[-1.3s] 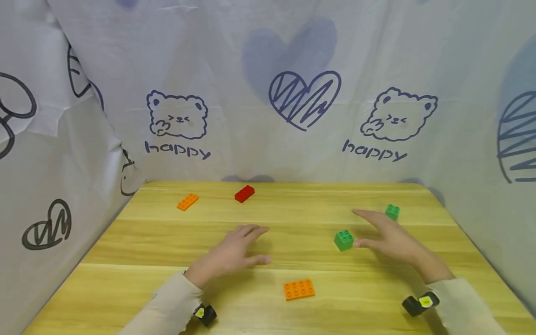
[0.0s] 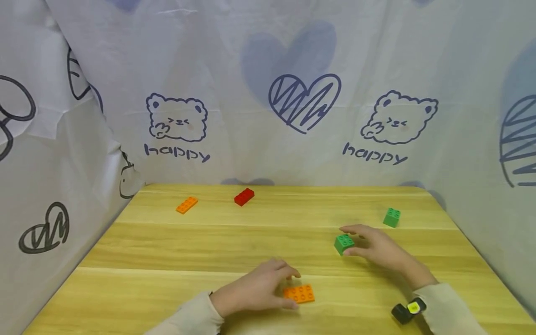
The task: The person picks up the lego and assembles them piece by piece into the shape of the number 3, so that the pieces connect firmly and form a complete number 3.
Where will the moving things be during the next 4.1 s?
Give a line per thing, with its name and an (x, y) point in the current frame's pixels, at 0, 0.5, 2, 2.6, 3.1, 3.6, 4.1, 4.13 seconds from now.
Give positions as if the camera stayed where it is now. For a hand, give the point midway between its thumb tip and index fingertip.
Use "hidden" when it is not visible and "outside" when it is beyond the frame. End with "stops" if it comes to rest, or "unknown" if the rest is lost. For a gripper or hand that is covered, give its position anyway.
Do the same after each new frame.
flat orange lego plate: (299, 294) (299, 294) (296, 281) stops
square green lego brick: (344, 245) (344, 245) (344, 244) (341, 242) (335, 243) (326, 250) (318, 259) (317, 260)
left hand: (296, 285) (295, 289) (288, 275) stops
right hand: (336, 236) (335, 238) (335, 236) (332, 235) (326, 236) (317, 243) (309, 252) (308, 252)

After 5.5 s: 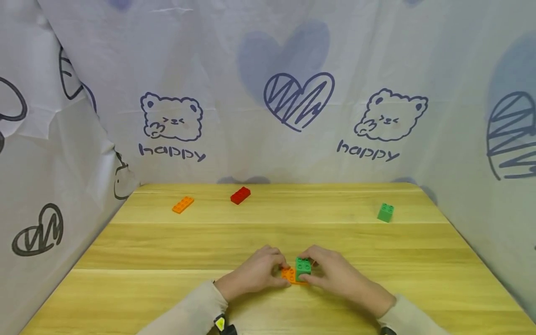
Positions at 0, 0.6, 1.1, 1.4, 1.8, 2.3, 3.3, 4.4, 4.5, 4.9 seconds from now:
left hand: (286, 272) (286, 272) (286, 273) (286, 272) (286, 273) (283, 263) (259, 209) (245, 190) stops

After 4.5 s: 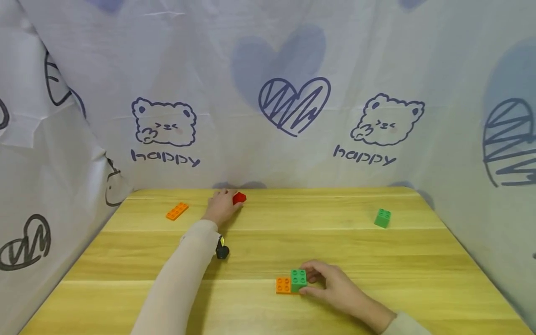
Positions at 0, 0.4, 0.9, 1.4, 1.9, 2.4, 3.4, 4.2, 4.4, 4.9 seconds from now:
red lego brick: (239, 198) (238, 199) (238, 198) (240, 198) (249, 201) (261, 214) (276, 248) (287, 267) (288, 271) (291, 273)
left hand: (240, 196) (237, 197) (237, 196) (242, 197) (250, 200) (261, 211) (277, 243) (289, 261) (290, 263) (293, 266)

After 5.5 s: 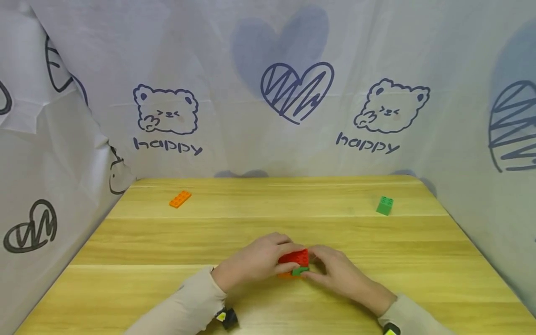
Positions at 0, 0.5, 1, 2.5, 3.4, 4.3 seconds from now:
right hand: (297, 261) (296, 261) (296, 261) (297, 260) (307, 247) (343, 211)

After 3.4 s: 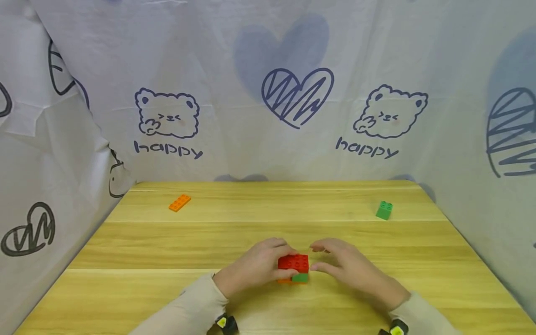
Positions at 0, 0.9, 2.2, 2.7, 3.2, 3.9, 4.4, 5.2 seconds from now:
square green lego brick: (384, 210) (384, 210) (384, 209) (384, 209) (380, 212) (367, 209) (357, 211) (335, 223)
right hand: (307, 251) (342, 215) (370, 202) (373, 205) (369, 204) (356, 204) (346, 206) (324, 220)

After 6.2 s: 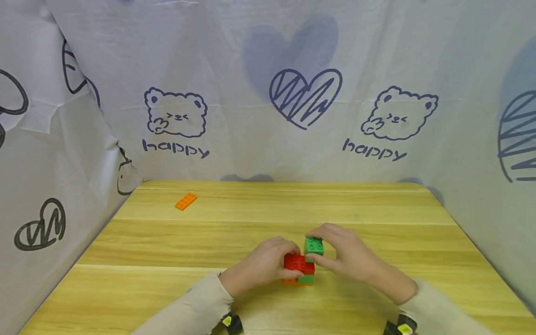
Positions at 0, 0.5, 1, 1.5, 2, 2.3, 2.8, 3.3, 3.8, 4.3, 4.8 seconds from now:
left hand: (297, 261) (297, 261) (298, 262) (298, 261) (297, 261) (298, 261) (298, 260) (298, 261) (298, 262) (299, 259) (281, 236)

